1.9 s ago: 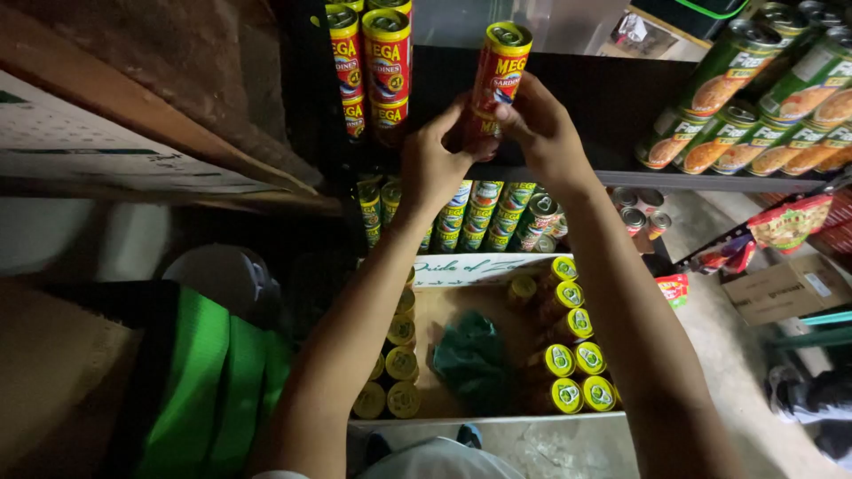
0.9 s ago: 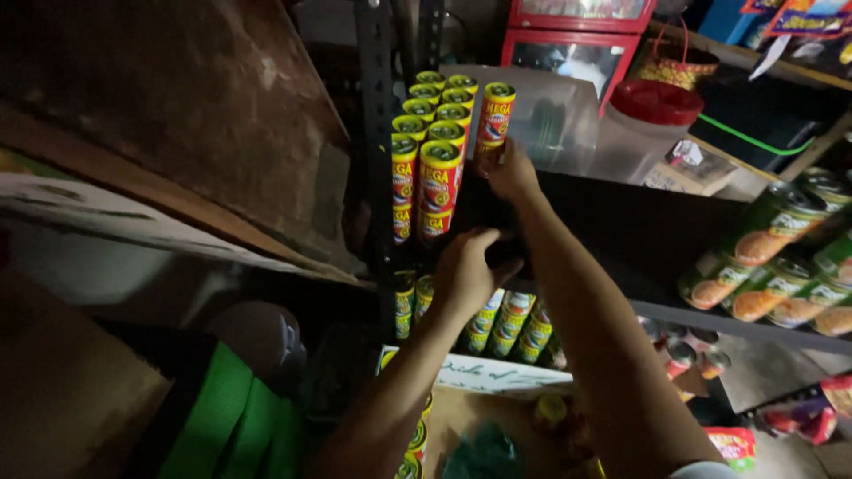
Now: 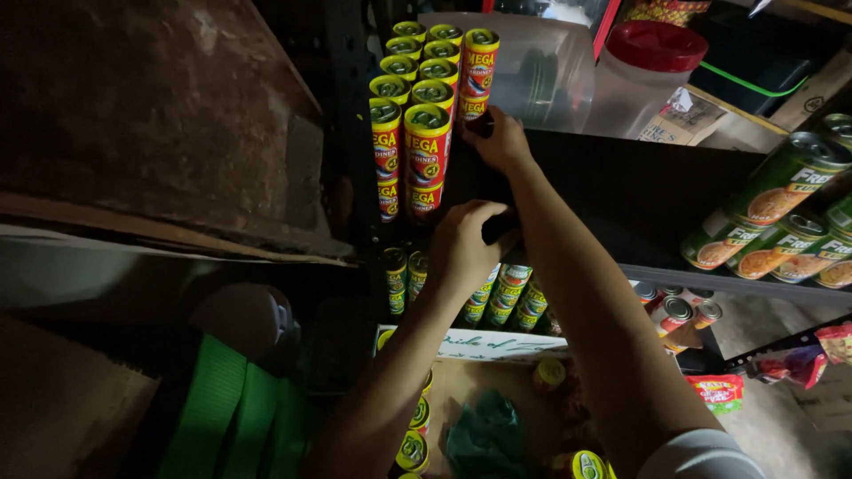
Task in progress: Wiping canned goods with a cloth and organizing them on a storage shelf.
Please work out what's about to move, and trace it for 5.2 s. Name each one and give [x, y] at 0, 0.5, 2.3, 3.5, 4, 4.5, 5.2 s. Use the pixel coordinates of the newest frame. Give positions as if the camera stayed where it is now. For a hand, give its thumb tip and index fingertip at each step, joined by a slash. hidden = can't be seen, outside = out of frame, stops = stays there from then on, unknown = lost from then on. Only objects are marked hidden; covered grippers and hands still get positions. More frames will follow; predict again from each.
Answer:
green wiping cloth: [486, 435] [486, 435] [517, 413] [535, 330] [545, 321] [543, 315] [554, 315]
red Mega sardine can with yellow rim: hidden hidden hidden hidden [511, 378] [507, 378] [494, 379]
left hand: [506, 237]/[502, 206] [507, 241]/[505, 211] [539, 325]/[536, 317] [490, 357]/[516, 356] [503, 346]/[520, 334] [490, 340]/[511, 335] [480, 345]/[504, 343]
right hand: [465, 136]/[483, 109] [466, 142]/[487, 116] [483, 451]/[473, 428] [509, 372]/[518, 337] [532, 331]/[559, 313] [538, 327]/[560, 312] [522, 326]/[547, 313]

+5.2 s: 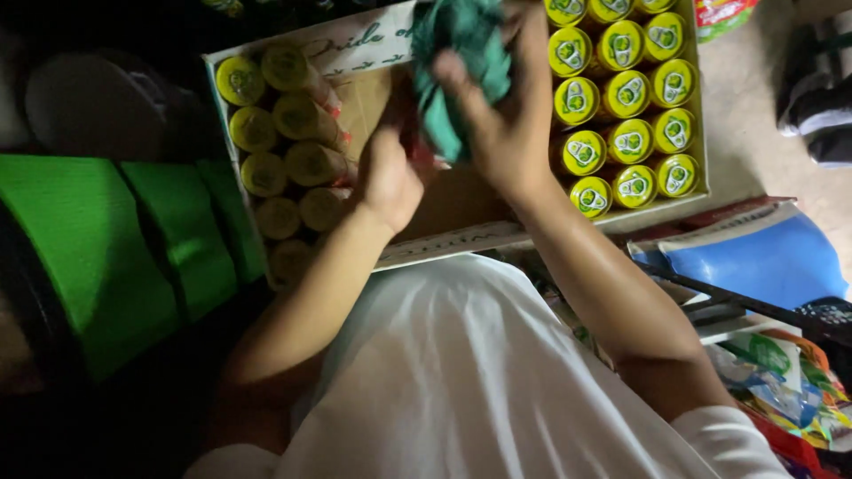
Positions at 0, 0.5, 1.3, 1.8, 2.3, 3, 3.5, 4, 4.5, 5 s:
green wiping cloth: [461, 67] [479, 68] [424, 104] [445, 123] [408, 154] [382, 144] [374, 150] [297, 196] [325, 141] [270, 195]
red Mega sardine can with yellow rim: [425, 140] [432, 136] [417, 89] [405, 53] [414, 76] [395, 118] [370, 102] [369, 103] [328, 102] [380, 102]
left hand: [397, 96]/[433, 83] [397, 107]/[429, 86] [406, 106]/[426, 75] [387, 59]/[421, 43] [413, 104]/[416, 75] [423, 146]/[388, 92] [387, 117]/[378, 66] [373, 128]/[378, 80] [377, 132]/[320, 60] [354, 104]/[379, 64]
right hand: [436, 69]/[482, 28] [467, 63]/[486, 39] [441, 121]/[487, 62] [475, 115]/[492, 97] [461, 162]/[468, 121] [453, 132]/[466, 102] [425, 132]/[442, 113] [409, 171]/[407, 139] [421, 129]/[462, 50] [407, 159]/[420, 99]

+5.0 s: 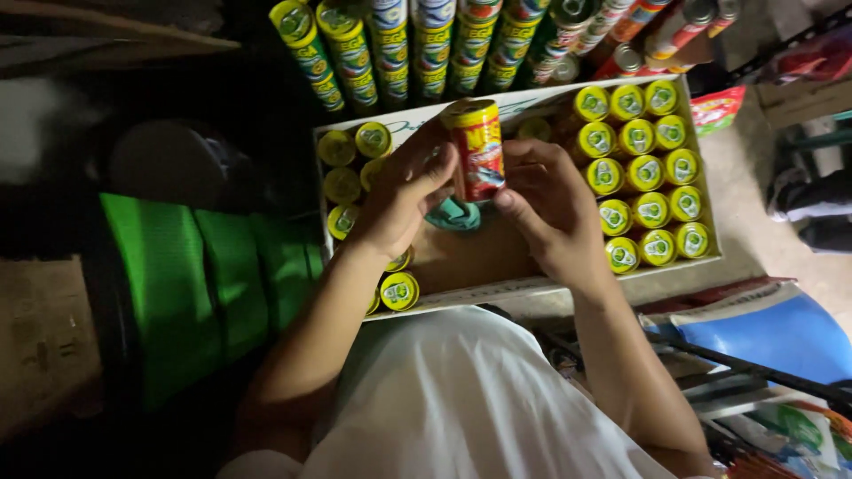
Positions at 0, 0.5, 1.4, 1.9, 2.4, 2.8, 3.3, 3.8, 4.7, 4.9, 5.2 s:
green wiping cloth: [454, 213] [454, 213] [454, 213] [454, 213] [454, 213] [454, 213] [454, 213] [454, 213] [688, 165] [739, 161] [740, 136]
red Mega sardine can with yellow rim: [477, 150] [490, 144] outside outside outside outside outside hidden hidden hidden hidden
red Mega sardine can with yellow rim: hidden hidden [562, 225] [562, 225] [562, 225] [562, 225] [562, 225] [562, 225] [539, 206] [535, 202] [540, 178]
right hand: [497, 198]/[508, 150] [495, 191]/[501, 123] outside outside outside outside outside [441, 206]/[434, 178] [759, 165]/[740, 146] [731, 156]/[702, 130] [651, 143]/[641, 118]

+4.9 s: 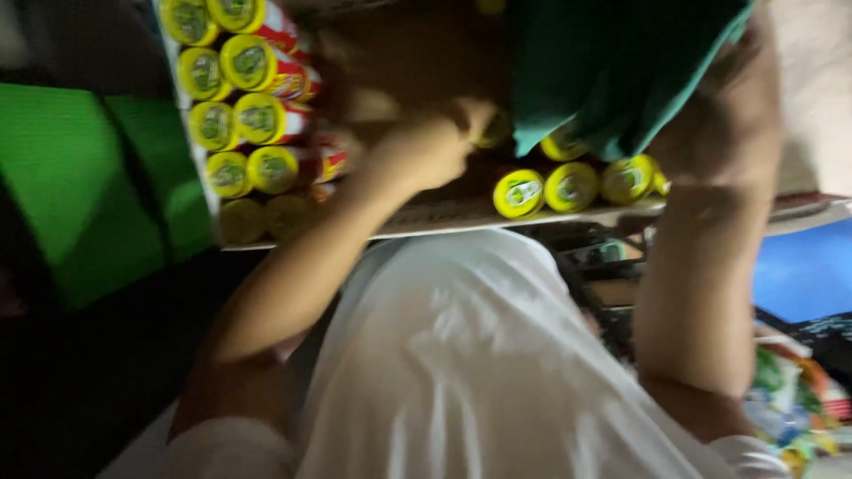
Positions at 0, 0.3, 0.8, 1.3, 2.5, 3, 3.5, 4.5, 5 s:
green wiping cloth: [619, 69] [568, 13] [182, 120] hidden [360, 175] [385, 131] [386, 115] [366, 132] [379, 156]
red Mega sardine can with yellow rim: [487, 128] [454, 96] [433, 81] [416, 69] hidden [425, 98] [403, 78] [385, 63] [374, 57]
left hand: [473, 141]/[490, 120] [425, 92]/[431, 52] [404, 89]/[446, 63] [432, 104]/[468, 81] [401, 83]/[424, 43] [416, 45]/[454, 30] [384, 27]/outside [385, 53]/[404, 36] [371, 55]/[380, 32]
right hand: [712, 73]/[687, 32] [603, 50]/[603, 13] [430, 40]/outside [406, 135]/[414, 128] [457, 69]/[483, 48] [479, 24]/outside [473, 43]/outside [448, 45]/[453, 36] [431, 96]/[435, 90]

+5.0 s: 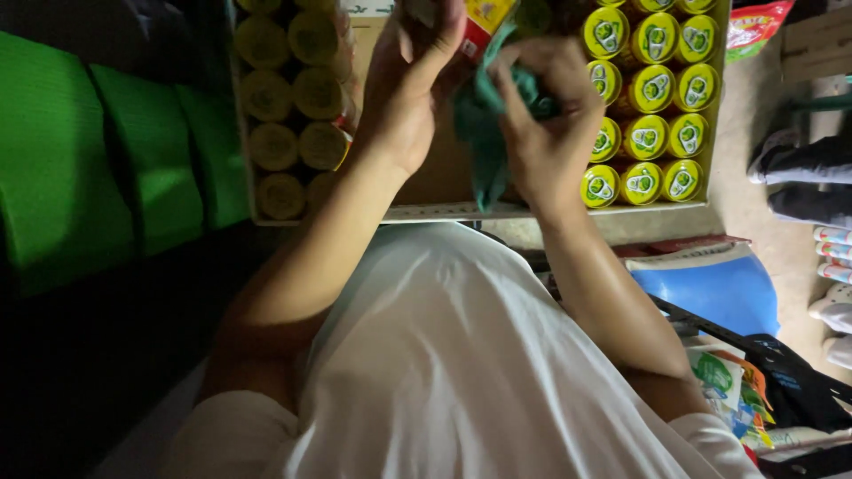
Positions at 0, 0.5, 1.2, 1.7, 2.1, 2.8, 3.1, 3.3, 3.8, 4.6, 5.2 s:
green wiping cloth: [495, 117] [504, 86] [529, 77] [523, 85] [530, 98] [472, 112] stops
red Mega sardine can with yellow rim: [479, 21] [459, 32] [465, 45] [465, 65] [447, 37] [530, 14] hidden hidden hidden hidden hidden
left hand: [447, 24]/[448, 4] [437, 54]/[460, 7] [447, 64]/[473, 7] [451, 90]/[471, 22] [476, 74]/[434, 1] [498, 97]/outside outside unknown
right hand: [498, 75]/[505, 69] [474, 100]/[488, 85] [509, 61]/[530, 66] [504, 68]/[528, 65] [527, 71]/[548, 58] [504, 65]/outside outside unknown

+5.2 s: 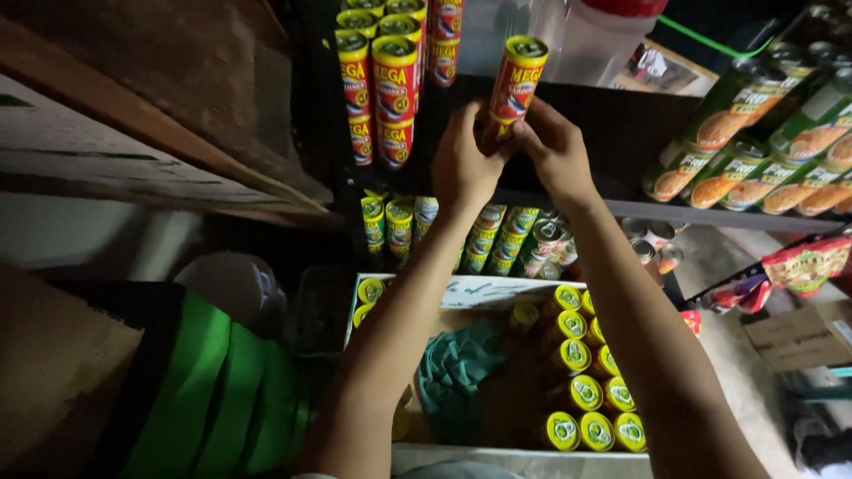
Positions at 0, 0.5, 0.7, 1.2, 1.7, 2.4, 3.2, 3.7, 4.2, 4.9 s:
green wiping cloth: [459, 374] [459, 374] [459, 374] [459, 374] [459, 374] [459, 374] [459, 374] [459, 374] [459, 374] [654, 342]
red Mega sardine can with yellow rim: [501, 130] [501, 138] [502, 137] [498, 115] [459, 72] [441, 64] [438, 63] [445, 69] hidden hidden
red Mega sardine can with yellow rim: [516, 80] [521, 83] [520, 83] [511, 57] [466, 12] [447, 3] [444, 5] [447, 39] hidden hidden
left hand: [516, 138]/[484, 102] [518, 145]/[488, 100] [516, 143]/[485, 98] [502, 142]/[461, 86] [482, 150]/[487, 112] [486, 153]/[487, 113] [484, 146]/[491, 116] [484, 144]/[492, 124] unknown
right hand: [515, 125]/[518, 95] [518, 129]/[522, 97] [518, 130]/[523, 97] [502, 113]/[513, 87] [459, 71]/[474, 45] [441, 70]/[464, 29] [448, 79]/[461, 43] [534, 125]/[534, 108] [470, 367]/[444, 338] [676, 362]/[676, 329]

